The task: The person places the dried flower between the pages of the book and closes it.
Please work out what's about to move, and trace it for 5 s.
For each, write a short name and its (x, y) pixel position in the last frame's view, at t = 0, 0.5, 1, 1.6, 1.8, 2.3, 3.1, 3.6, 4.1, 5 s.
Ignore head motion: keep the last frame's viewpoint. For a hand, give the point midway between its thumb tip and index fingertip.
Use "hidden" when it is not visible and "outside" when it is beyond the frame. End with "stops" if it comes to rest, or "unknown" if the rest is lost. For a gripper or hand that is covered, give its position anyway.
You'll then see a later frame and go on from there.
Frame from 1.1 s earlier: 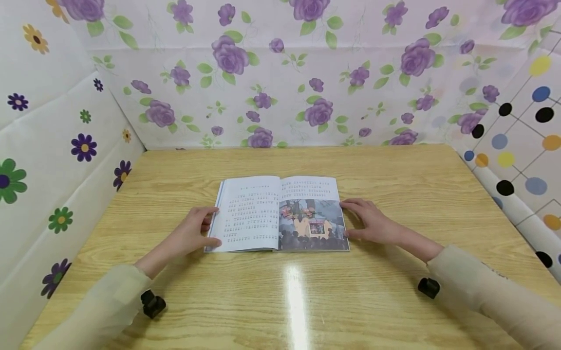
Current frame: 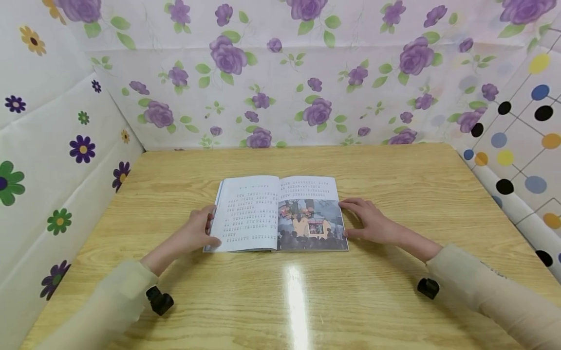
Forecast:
illustrated white paperback book: (278, 214) (278, 214) (278, 214) (278, 213) (278, 213) (279, 212) (282, 211) (299, 212) (305, 209) (308, 212)
left hand: (217, 222) (216, 222) (214, 222) (212, 215) (212, 208) (222, 179) (245, 152) (276, 151) (310, 158) (327, 180)

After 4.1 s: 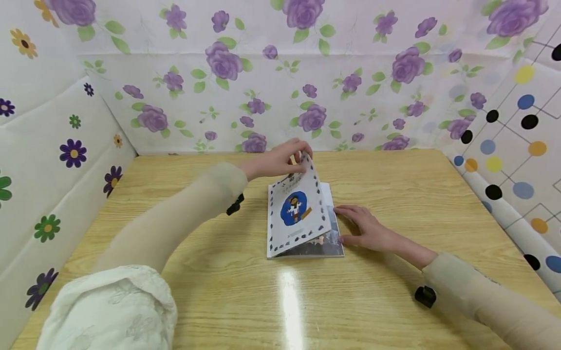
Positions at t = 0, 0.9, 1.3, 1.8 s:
left hand: (306, 163) (322, 185) (321, 187) (320, 189)

